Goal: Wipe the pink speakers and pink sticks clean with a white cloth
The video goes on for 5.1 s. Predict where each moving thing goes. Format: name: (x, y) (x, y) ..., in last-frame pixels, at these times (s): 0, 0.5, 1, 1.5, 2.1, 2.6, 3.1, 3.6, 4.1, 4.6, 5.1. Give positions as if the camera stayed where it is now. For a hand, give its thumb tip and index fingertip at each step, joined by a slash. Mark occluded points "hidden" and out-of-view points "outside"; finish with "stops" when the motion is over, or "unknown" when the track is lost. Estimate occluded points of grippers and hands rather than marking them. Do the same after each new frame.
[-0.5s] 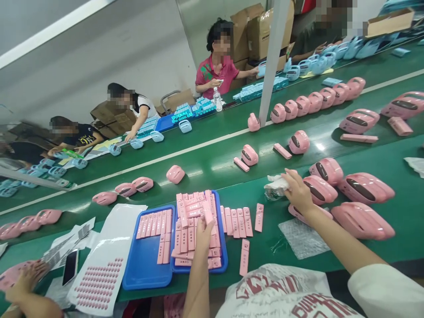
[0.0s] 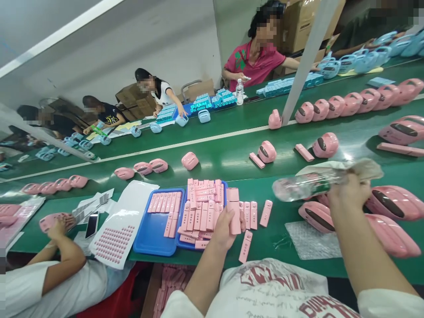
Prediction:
white cloth: (351, 170) (310, 172) (280, 174) (309, 165) (244, 209) (246, 190) (255, 206) (279, 200) (267, 225) (270, 215) (315, 180)
clear plastic bottle: (305, 185) (291, 186) (279, 186) (283, 180) stops
pink stick: (234, 212) (229, 225) (230, 221) (243, 221) hidden hidden (244, 210) (247, 210) (246, 210) (244, 210) (242, 210)
left hand: (236, 210)/(238, 210) (221, 218)/(238, 208) (223, 209)/(239, 206) (238, 208)/(250, 215) (223, 199)/(248, 204) (237, 199)/(250, 204) (237, 198)/(244, 198) (258, 220)/(249, 202) (257, 202)/(266, 211) (248, 207)/(250, 211) (215, 164)/(214, 158)

